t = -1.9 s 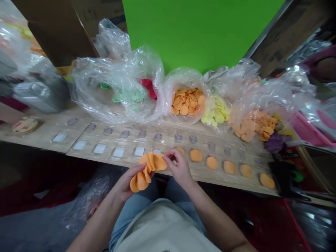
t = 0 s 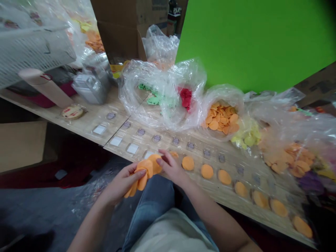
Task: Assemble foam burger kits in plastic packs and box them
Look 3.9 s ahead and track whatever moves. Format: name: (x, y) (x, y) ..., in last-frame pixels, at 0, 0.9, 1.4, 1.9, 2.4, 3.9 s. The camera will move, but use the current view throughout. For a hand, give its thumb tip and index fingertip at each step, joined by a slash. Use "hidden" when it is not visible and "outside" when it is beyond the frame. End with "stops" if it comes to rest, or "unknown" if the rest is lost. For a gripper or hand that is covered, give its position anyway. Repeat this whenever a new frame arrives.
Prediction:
bunch of orange foam discs: (141, 175) (105, 163) (100, 155) (78, 160) (68, 156) hidden
orange foam disc: (155, 163) (152, 156) (150, 152) stops
orange foam disc: hidden hidden (112, 146) (109, 140) (108, 144) hidden
left hand: (147, 170)/(149, 167) (112, 152)/(110, 149) (99, 142)/(98, 142) (76, 150)/(70, 148) (68, 137)/(71, 139) (208, 149)/(204, 145)
right hand: (161, 158)/(159, 153) (132, 143)/(133, 137) (110, 141)/(111, 135) (101, 140)/(103, 138) (85, 124)/(89, 128) (238, 134)/(235, 129)

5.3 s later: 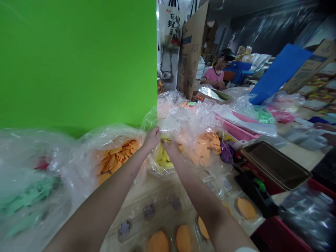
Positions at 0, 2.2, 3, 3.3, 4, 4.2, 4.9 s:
bunch of yellow foam discs: hidden hidden (210, 225) (211, 227) (200, 228) (197, 228) (193, 238)
yellow foam disc: hidden (255, 201) (245, 207) (245, 207) (249, 210) stops
yellow foam disc: hidden hidden hidden hidden (233, 205) (224, 212) (228, 210)

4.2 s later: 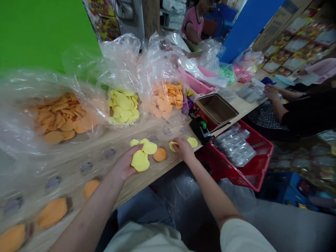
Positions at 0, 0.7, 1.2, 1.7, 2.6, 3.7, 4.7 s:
bunch of yellow foam discs: (142, 154) (135, 159) (130, 164) (129, 168) (97, 188) (63, 212) (1, 232)
yellow foam disc: hidden (169, 142) (159, 152) (160, 153) stops
yellow foam disc: hidden hidden hidden (143, 157) (141, 165) (144, 165) (144, 165)
left hand: (144, 147)/(146, 146) (143, 154)/(144, 148) (133, 158)/(138, 153) (134, 163)/(138, 154) (107, 178)/(115, 171) (62, 188)/(85, 185) (3, 225)/outside
right hand: (174, 144)/(172, 142) (163, 146)/(164, 141) (162, 153)/(159, 148) (151, 156)/(147, 153) (133, 168)/(132, 164) (78, 189)/(82, 179) (65, 210)/(71, 207)

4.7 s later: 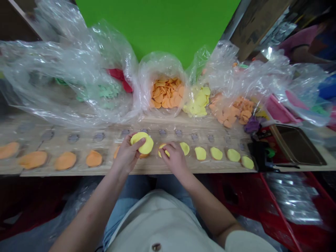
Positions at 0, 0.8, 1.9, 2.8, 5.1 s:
bunch of yellow foam discs: (142, 143) (112, 144) (79, 151) (26, 164) hidden
yellow foam disc: hidden hidden (115, 154) (122, 150) (122, 150)
left hand: (146, 140)/(139, 135) (118, 143)/(113, 135) (78, 154)/(80, 148) (28, 163)/(33, 156) (122, 149)/(126, 137)
right hand: (161, 151)/(161, 152) (143, 148)/(144, 145) (118, 152)/(115, 147) (82, 159)/(79, 157) (199, 98)/(201, 97)

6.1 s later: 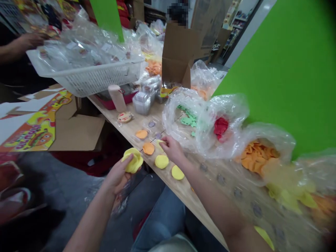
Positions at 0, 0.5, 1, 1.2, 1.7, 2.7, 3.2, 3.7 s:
small bunch of yellow foam discs: (132, 160) (122, 161) (129, 134) (127, 133) (132, 136) (134, 136) (280, 188) hidden
yellow foam disc: (161, 143) (148, 147) (149, 147) (149, 147) (149, 147) (149, 147) (149, 147) hidden
yellow foam disc: hidden hidden (138, 131) (139, 132) (141, 131) (145, 130) stops
left hand: (137, 156)/(139, 154) (126, 158)/(127, 155) (135, 134)/(135, 132) (131, 131)/(132, 127) (132, 135)/(135, 129) (135, 135)/(136, 128) unknown
right hand: (159, 143)/(160, 142) (151, 145)/(149, 144) (141, 130)/(142, 131) (143, 130)/(143, 128) (147, 131)/(148, 128) (142, 141)/(143, 134) (289, 188)/(280, 184) (305, 202)/(304, 197)

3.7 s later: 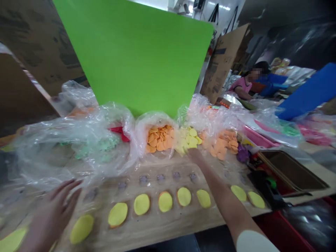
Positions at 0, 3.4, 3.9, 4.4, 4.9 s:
left hand: (92, 189)/(99, 177) (118, 135)/(115, 136) (105, 128)/(105, 131) (103, 133)/(101, 127) (103, 144)/(111, 144)
right hand: (191, 150)/(190, 146) (119, 136)/(120, 135) unknown

